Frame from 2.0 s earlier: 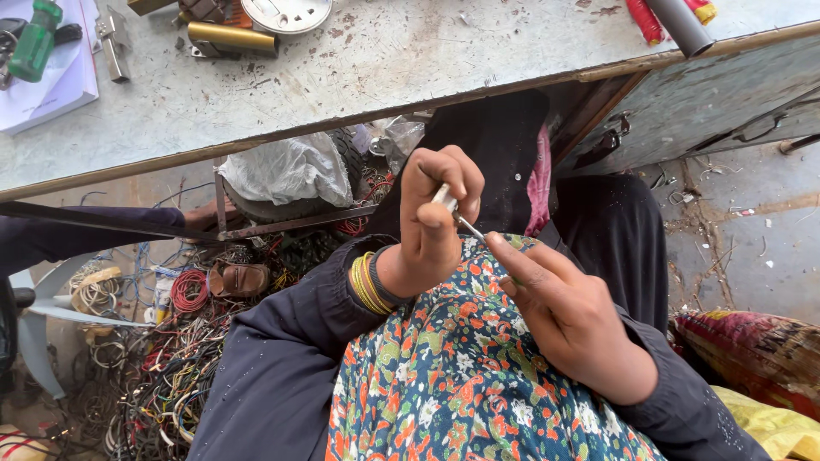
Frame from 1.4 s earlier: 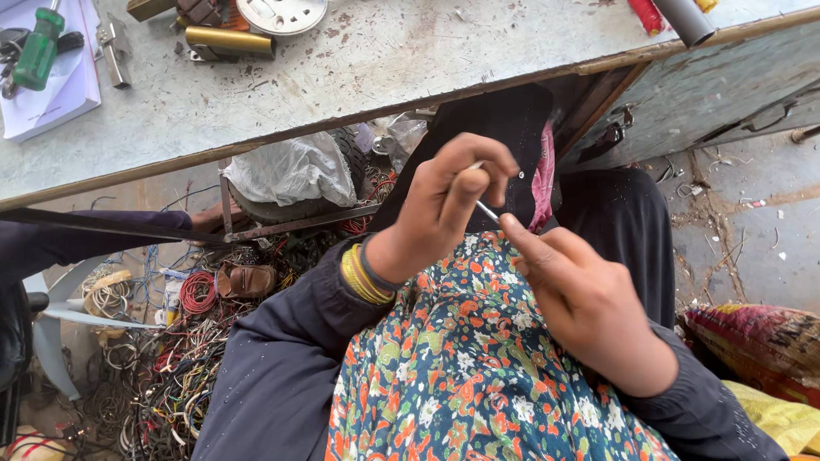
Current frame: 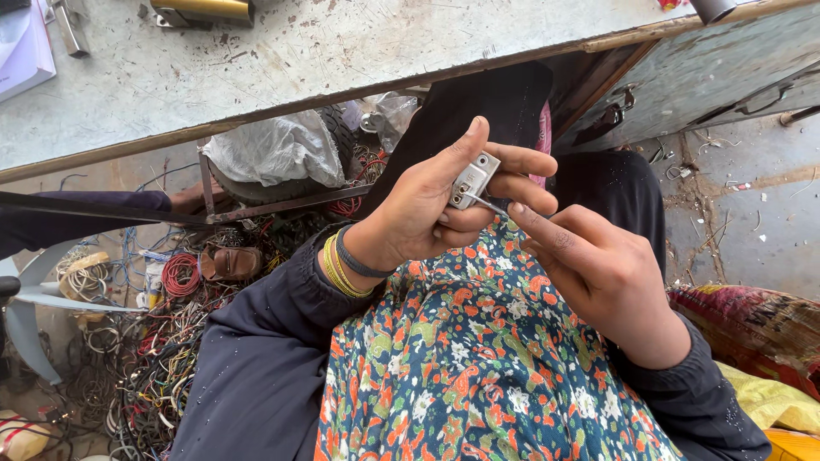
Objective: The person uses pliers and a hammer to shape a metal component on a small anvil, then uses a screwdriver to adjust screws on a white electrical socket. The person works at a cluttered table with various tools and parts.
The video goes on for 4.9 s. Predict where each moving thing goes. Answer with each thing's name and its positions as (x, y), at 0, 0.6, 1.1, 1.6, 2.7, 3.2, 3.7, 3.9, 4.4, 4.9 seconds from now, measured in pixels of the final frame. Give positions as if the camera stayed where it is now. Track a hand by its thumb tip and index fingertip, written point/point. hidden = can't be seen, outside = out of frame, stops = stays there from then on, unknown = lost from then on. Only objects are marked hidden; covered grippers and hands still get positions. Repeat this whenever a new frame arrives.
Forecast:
green-handled screwdriver: (504, 214) (523, 218) (518, 218) (536, 226) (534, 224) (548, 232) (482, 213) (483, 215) (481, 215) (510, 212)
white rectangular switch body: (474, 181) (470, 178) (471, 181) (468, 178) (471, 183) (480, 193) (457, 183) (458, 183) (454, 177) (474, 170)
left hand: (470, 117)/(545, 168) (458, 121)/(519, 167) (454, 120)/(515, 174) (453, 123)/(511, 170) (464, 121)/(542, 160) (475, 134)/(534, 188) (431, 127)/(473, 184) (432, 130)/(476, 185) (423, 143)/(473, 176) (457, 120)/(498, 163)
right hand: (529, 251)/(515, 208) (545, 243)/(513, 202) (541, 244)/(515, 202) (541, 245)/(512, 206) (542, 247)/(516, 203) (555, 266)/(528, 229) (518, 241)/(503, 213) (511, 241)/(503, 217) (506, 247)/(493, 219) (530, 242)/(517, 205)

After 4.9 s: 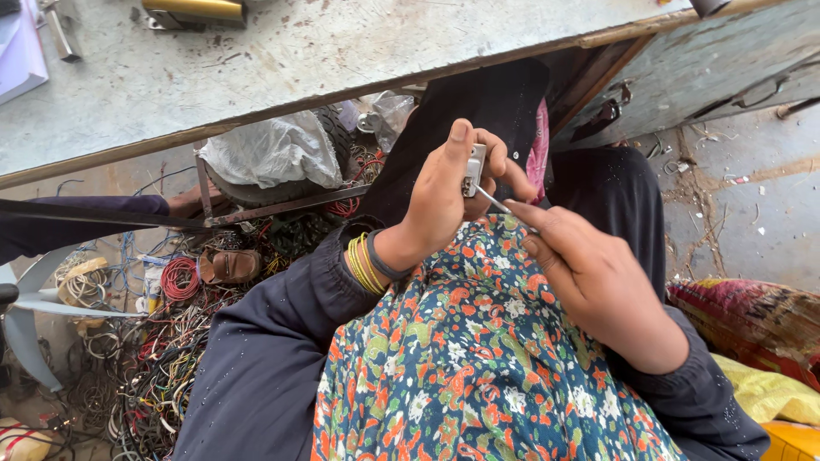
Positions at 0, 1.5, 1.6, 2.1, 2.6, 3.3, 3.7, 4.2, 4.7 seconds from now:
green-handled screwdriver: (510, 213) (527, 227) (528, 227) (507, 204) (535, 217) (517, 224) (535, 219) (553, 230) (545, 234)
left hand: (455, 120)/(497, 163) (464, 135)/(496, 160) (469, 142)/(496, 163) (482, 144)/(494, 175) (500, 155)/(500, 188) (508, 184)/(503, 207) (496, 173)/(500, 201) stops
right hand: (530, 243)/(517, 205) (543, 249)/(516, 213) (546, 247)/(515, 212) (550, 247)/(517, 203) (548, 241)/(538, 209) (553, 266)/(524, 226) (548, 244)/(545, 214) (559, 254)/(546, 228) (555, 257)/(556, 229)

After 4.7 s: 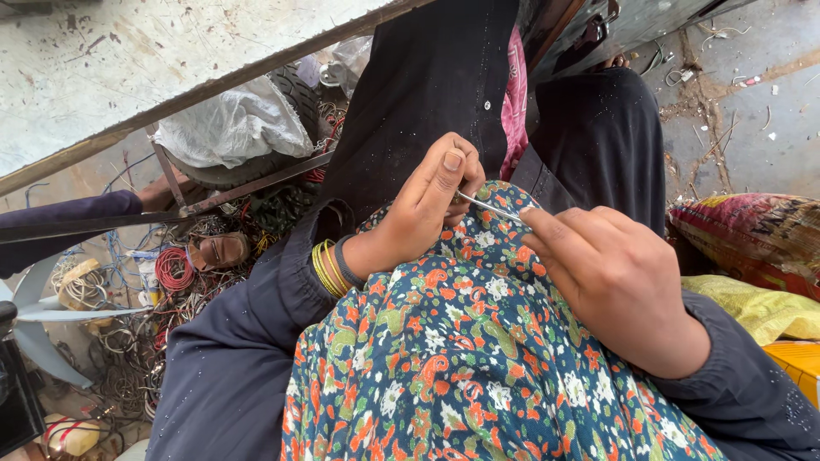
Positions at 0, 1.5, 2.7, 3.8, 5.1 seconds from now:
green-handled screwdriver: (515, 219) (538, 230) (524, 230) (532, 240) (538, 225)
white rectangular switch body: hidden (468, 196) (459, 185) (447, 186) hidden
left hand: (453, 154)/(468, 179) (501, 207)/(487, 202) (489, 184)/(480, 187) (431, 138)/(472, 173) (449, 139)/(474, 172)
right hand: (528, 245)/(527, 213) (550, 243)/(562, 227) (533, 248)/(535, 220) (550, 266)/(536, 224) (561, 236)/(532, 219)

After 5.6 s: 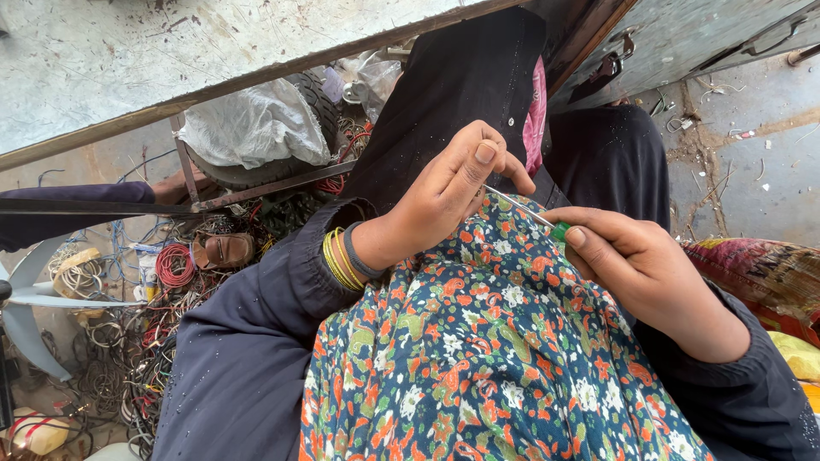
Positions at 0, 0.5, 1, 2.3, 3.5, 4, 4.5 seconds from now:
green-handled screwdriver: (551, 225) (526, 201) (538, 201) (538, 210) (543, 212) (551, 214) (556, 207)
left hand: (487, 142)/(498, 167) (474, 132)/(488, 156) (474, 133)/(487, 156) (485, 140)/(494, 165) (487, 137)/(503, 163) (484, 134)/(509, 162) (482, 129)/(520, 144)
right hand: (571, 236)/(545, 220) (553, 233)/(537, 201) (557, 227)/(535, 195) (549, 230)/(551, 198) (554, 237)/(557, 209) (563, 236)/(565, 206) (572, 229)/(568, 203)

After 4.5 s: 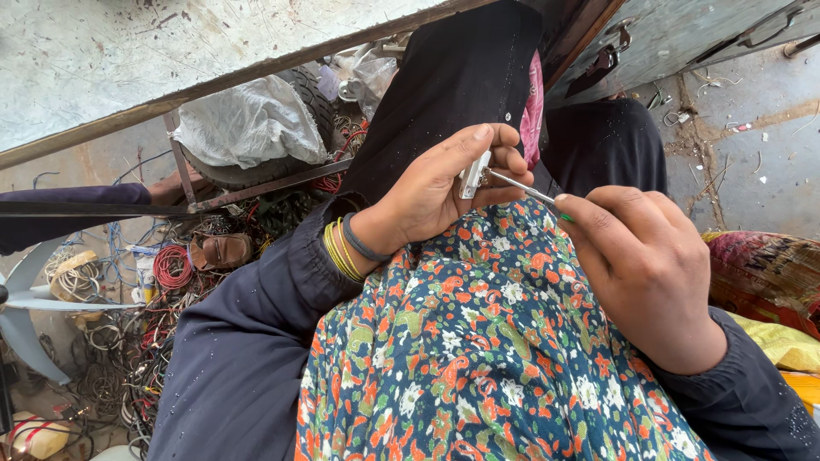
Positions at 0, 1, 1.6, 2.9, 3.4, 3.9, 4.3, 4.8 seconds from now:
green-handled screwdriver: (553, 205) (579, 192) (593, 187) (541, 228) (532, 225) (547, 219) (564, 226) (637, 180)
white rectangular switch body: (475, 174) (467, 170) (468, 171) (447, 142) outside outside (487, 161) (543, 161)
left hand: (479, 125)/(517, 141) (497, 154)/(519, 140) (512, 183)/(524, 153) (488, 154)/(500, 136) unknown
right hand: (570, 227)/(566, 201) (587, 212)/(591, 191) (598, 200)/(610, 185) (529, 235)/(510, 224) (521, 232)/(502, 220) (523, 234)/(514, 221) (511, 231)/(533, 185) (581, 181)/(593, 171)

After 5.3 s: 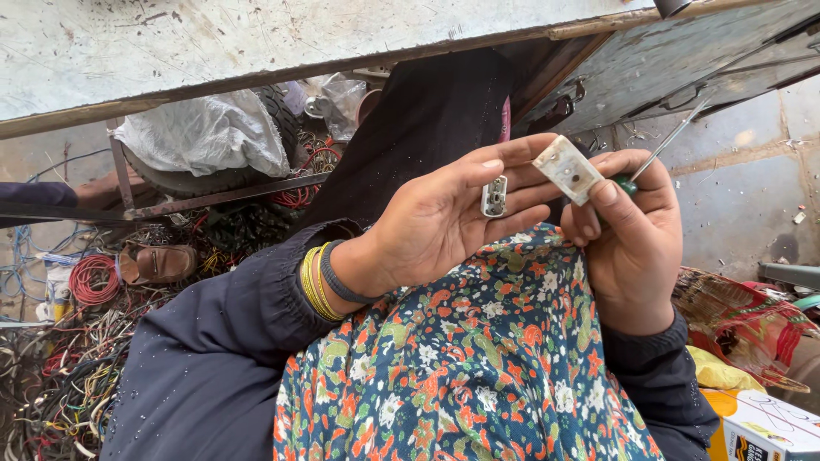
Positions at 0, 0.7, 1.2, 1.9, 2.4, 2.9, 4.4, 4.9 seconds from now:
green-handled screwdriver: (637, 174) (649, 172) (642, 192) (577, 88) (521, 188) (554, 159) hidden hidden
white rectangular switch body: (569, 170) (596, 161) (578, 178) outside stops
small white switch rocker: (493, 196) (471, 145) outside (411, 94) (462, 133) (436, 116) hidden hidden
left hand: (493, 158)/(554, 138) (469, 150)/(503, 95) outside (398, 76)/(440, 11) (451, 120)/(494, 60) (415, 110)/(446, 52) unknown
right hand: (606, 184)/(607, 175) (631, 181)/(628, 173) (607, 194)/(610, 187) (528, 95)/(550, 63) (485, 182)/(495, 162) (535, 148)/(541, 132) outside outside

